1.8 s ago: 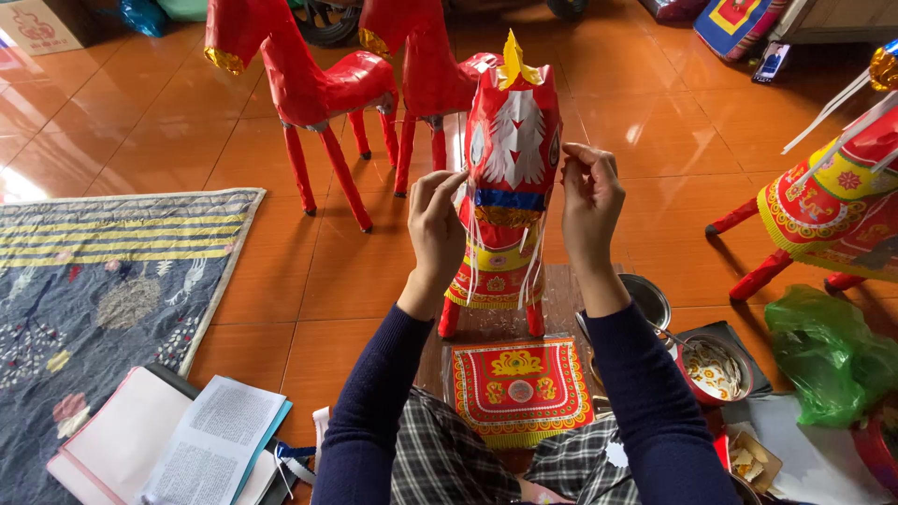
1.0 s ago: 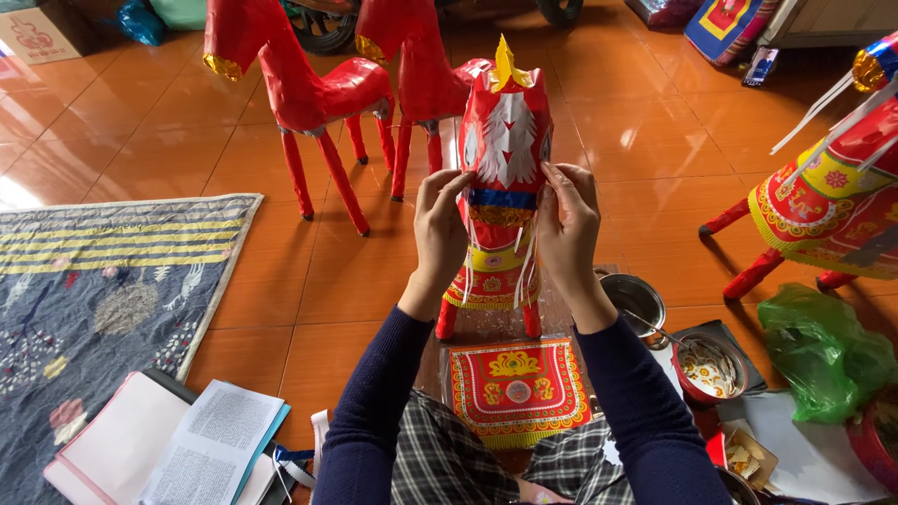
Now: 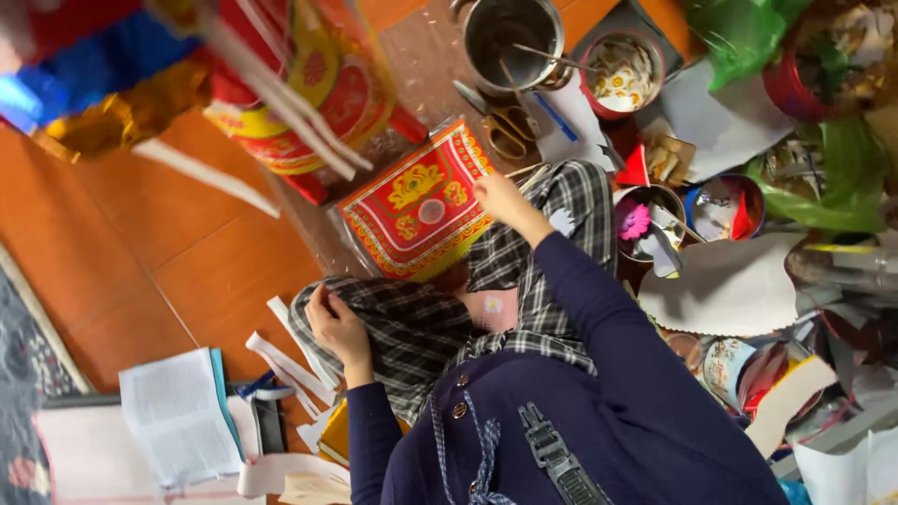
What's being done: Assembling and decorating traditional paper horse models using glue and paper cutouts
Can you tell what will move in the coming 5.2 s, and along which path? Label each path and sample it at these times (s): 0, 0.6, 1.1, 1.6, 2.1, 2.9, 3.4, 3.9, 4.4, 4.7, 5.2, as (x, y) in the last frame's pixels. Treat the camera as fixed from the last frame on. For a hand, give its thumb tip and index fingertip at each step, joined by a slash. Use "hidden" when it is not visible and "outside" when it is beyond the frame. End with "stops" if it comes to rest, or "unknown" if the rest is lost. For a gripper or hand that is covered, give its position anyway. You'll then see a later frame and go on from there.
decorated red paper horse with white face and yellow crest: (239, 77) (239, 77) (239, 77) (239, 77) (172, 15) (269, 101) (285, 173) (287, 165) (282, 165) (264, 180) (267, 192)
blue ballpoint pen: (557, 118) (557, 118) (645, 135) (629, 125) (606, 95) hidden hidden hidden hidden hidden hidden
left hand: (328, 295)/(321, 284) (331, 283)/(326, 275) (307, 265)/(299, 256) (163, 196)/outside (45, 86)/outside (299, 337)/(192, 172) (316, 427)/(163, 239) (340, 387)/(173, 241) (330, 390)/(200, 231) (339, 387)/(212, 230) (335, 394)/(222, 236)
right hand: (473, 190)/(473, 190) (576, 127)/(573, 122) (612, 141)/(609, 140) (605, 137)/(605, 134) (608, 111)/(597, 74) unknown

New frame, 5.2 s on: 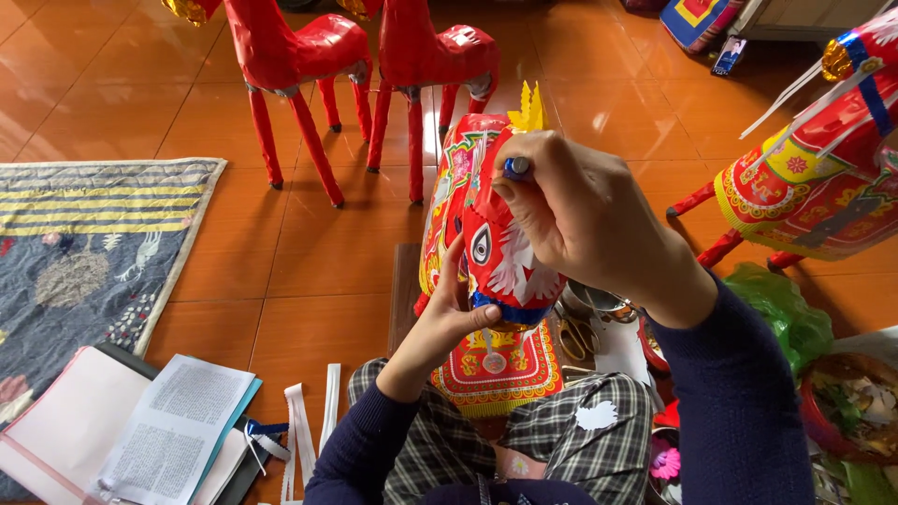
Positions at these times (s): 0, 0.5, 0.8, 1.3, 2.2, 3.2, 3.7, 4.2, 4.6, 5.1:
decorated red paper horse with white face and yellow crest: (488, 231) (492, 228) (496, 225) (509, 218) (495, 198) (479, 179) (481, 172) (482, 174) (475, 175) (473, 171)
blue ballpoint pen: (514, 168) (504, 169) (491, 169) (630, 184) (647, 178) (579, 348) (569, 358) (565, 363) (561, 362) (557, 364)
left hand: (496, 308)/(469, 232) (498, 306)/(471, 234) (499, 304)/(469, 231) (492, 304)/(466, 230) (472, 235)/(448, 183) (413, 233)/(416, 233) (473, 198)/(483, 219) (475, 202)/(478, 196) (469, 205)/(485, 191) (464, 197)/(464, 223)
right hand: (504, 186)/(511, 167) (495, 182)/(506, 174) (488, 183)/(498, 173) (595, 179)/(579, 166) (625, 167)/(606, 139) (568, 332)/(551, 331) (555, 342)/(540, 339) (551, 348)/(536, 345) stops

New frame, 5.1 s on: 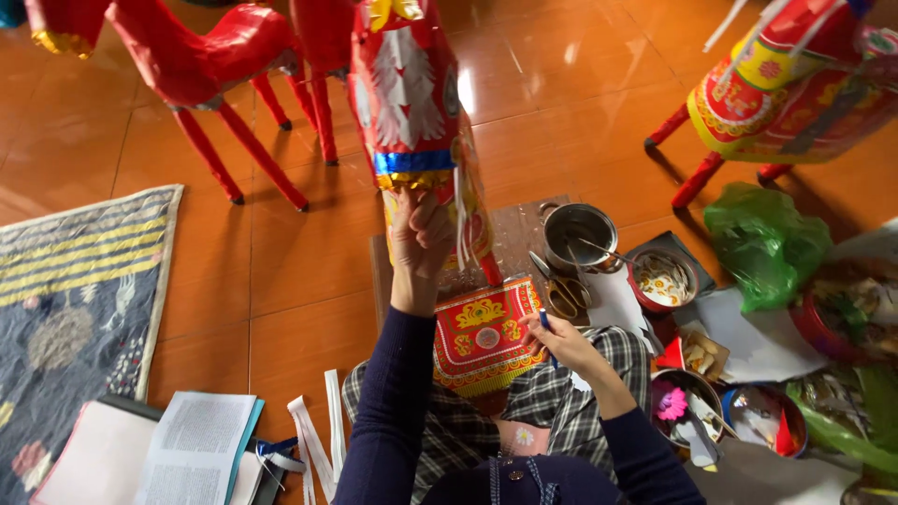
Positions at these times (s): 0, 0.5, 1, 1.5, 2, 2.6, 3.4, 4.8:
decorated red paper horse with white face and yellow crest: (421, 151) (420, 153) (423, 153) (425, 194) stops
blue ballpoint pen: (547, 334) (549, 335) (547, 336) (542, 332) (697, 358) (658, 357) stops
red paper triangle with white back: (669, 355) (669, 355) (669, 355) (669, 355) (669, 355) (672, 356) (567, 339) (506, 355)
red folded paper piece: hidden hidden hidden hidden hidden (675, 353) (575, 333) (505, 348)
red folded paper piece: hidden hidden hidden hidden hidden (675, 353) (575, 333) (507, 348)
left hand: (405, 189)/(411, 217) (407, 190)/(412, 218) (405, 199)/(419, 214) (423, 268)/(431, 250) (460, 378)/(460, 372) (468, 374)/(468, 371) (529, 348)/(532, 342) (508, 340)/(516, 336)
right hand: (532, 322)/(521, 322) (531, 323)/(522, 324) (530, 325)/(521, 324) (533, 320)/(526, 351) (704, 357)/(705, 352) (695, 368)/(697, 360) (594, 348)/(599, 347) (519, 363)/(517, 346)

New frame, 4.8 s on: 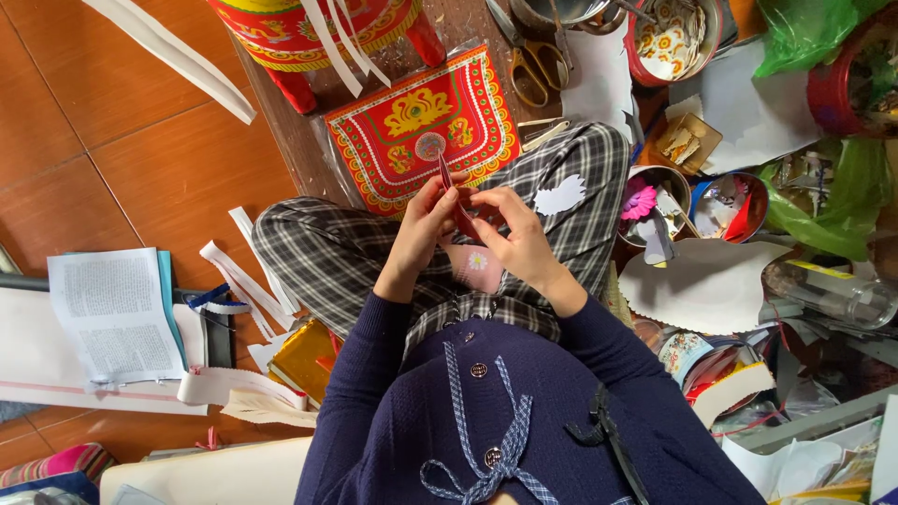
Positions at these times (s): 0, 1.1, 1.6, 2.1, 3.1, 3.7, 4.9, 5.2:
red paper triangle with white back: (455, 199) (466, 203) (466, 204) (467, 202) (702, 135) (672, 190) (696, 183) (687, 179)
red folded paper piece: (452, 199) (460, 203) (461, 204) (460, 198) (409, 208) (418, 217) (442, 230) (434, 231)
red folded paper piece: (455, 199) (463, 203) (463, 204) (463, 198) (409, 208) (418, 217) (442, 230) (434, 231)
left hand: (455, 189)/(466, 176) (457, 186)/(468, 173) (457, 186)/(467, 170) (463, 189)/(470, 176) (402, 182)/(405, 169) (411, 181)/(430, 176) (431, 196)/(430, 196) (419, 197)/(418, 198)
right hand: (471, 220)/(469, 199) (467, 224)/(470, 205) (471, 225)/(470, 204) (474, 216)/(474, 214) (695, 159)/(717, 133) (686, 206)/(690, 191) (709, 199)/(718, 186) (698, 196)/(708, 188)

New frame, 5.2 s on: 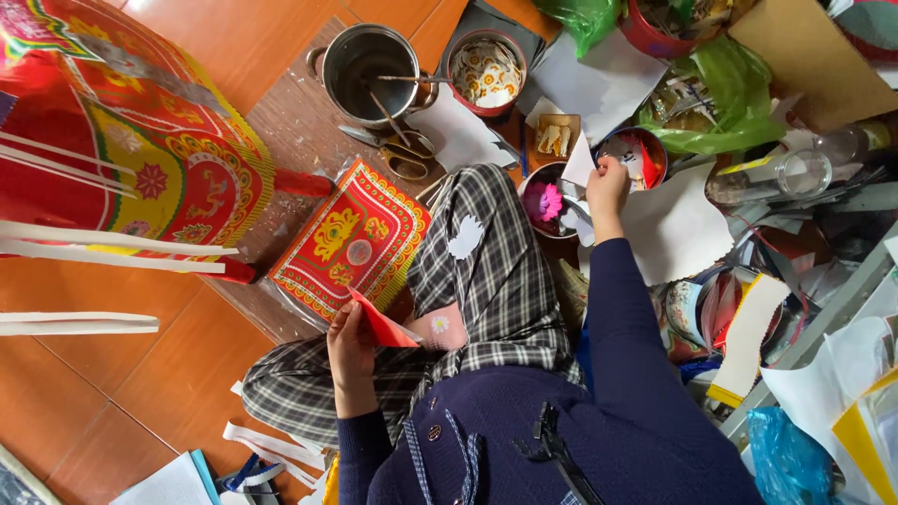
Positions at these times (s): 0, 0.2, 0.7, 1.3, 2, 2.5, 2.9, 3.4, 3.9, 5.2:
red paper triangle with white back: (579, 163) (584, 144) (584, 175) stops
red folded paper piece: (382, 323) (392, 319) (400, 338) (422, 373) (419, 349) (390, 349) (411, 391) (414, 376) (415, 372) (408, 355)
red folded paper piece: (382, 323) (392, 319) (400, 338) (422, 373) (419, 349) (390, 349) (411, 391) (414, 376) (415, 372) (408, 355)
left hand: (355, 303)/(355, 304) (368, 300)/(369, 298) (386, 314)/(389, 307) (405, 358)/(410, 357) (397, 358)/(400, 354) (387, 358)/(387, 354) (407, 405)/(411, 394) (419, 368)/(431, 371) (420, 362)/(430, 367) (401, 341)/(399, 328)
right hand: (595, 171)/(598, 161) (578, 160)/(573, 158) (381, 315)/(391, 321) (411, 333)/(403, 333) (414, 320)/(419, 320) (409, 338)/(407, 330) (428, 351)/(420, 358) (418, 354)/(400, 349) (403, 347)/(402, 349) (392, 338)/(403, 345)

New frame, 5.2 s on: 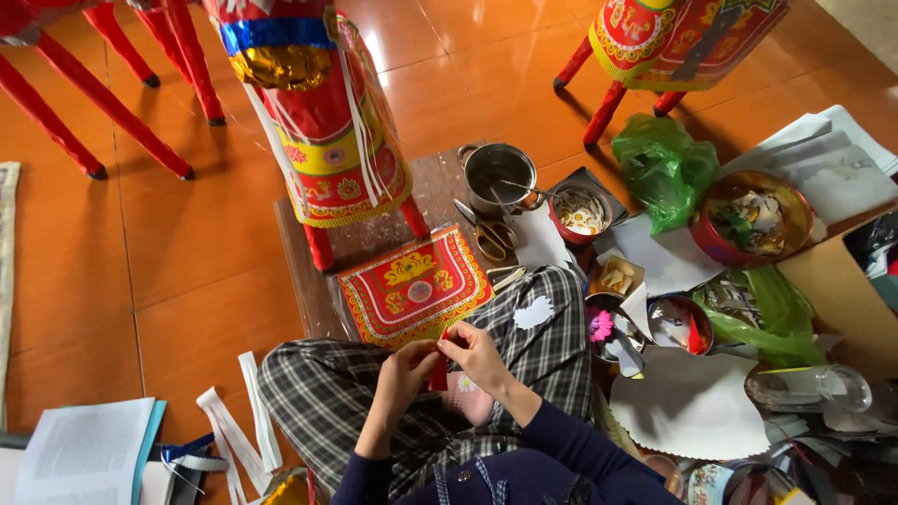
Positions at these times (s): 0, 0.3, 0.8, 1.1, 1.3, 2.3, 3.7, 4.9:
red folded paper piece: (439, 369) (450, 377) (467, 367) (456, 363) (453, 379) (417, 343) (393, 311) (400, 307)
red folded paper piece: (439, 369) (450, 377) (467, 367) (456, 363) (453, 379) (423, 344) (449, 276) (461, 285)
left hand: (437, 356)/(439, 347) (446, 358)/(444, 364) (452, 382)/(447, 387) (449, 366)/(448, 359) (452, 374)/(452, 371) (427, 346)/(427, 343) (412, 338)/(403, 306) (434, 350)/(420, 343)
right hand: (438, 341)/(444, 352) (442, 345)/(452, 353) (464, 329)/(472, 339) (457, 325)/(458, 327) (459, 328)/(458, 331) (433, 371)/(428, 367) (434, 305)/(444, 314) (425, 341)/(442, 344)

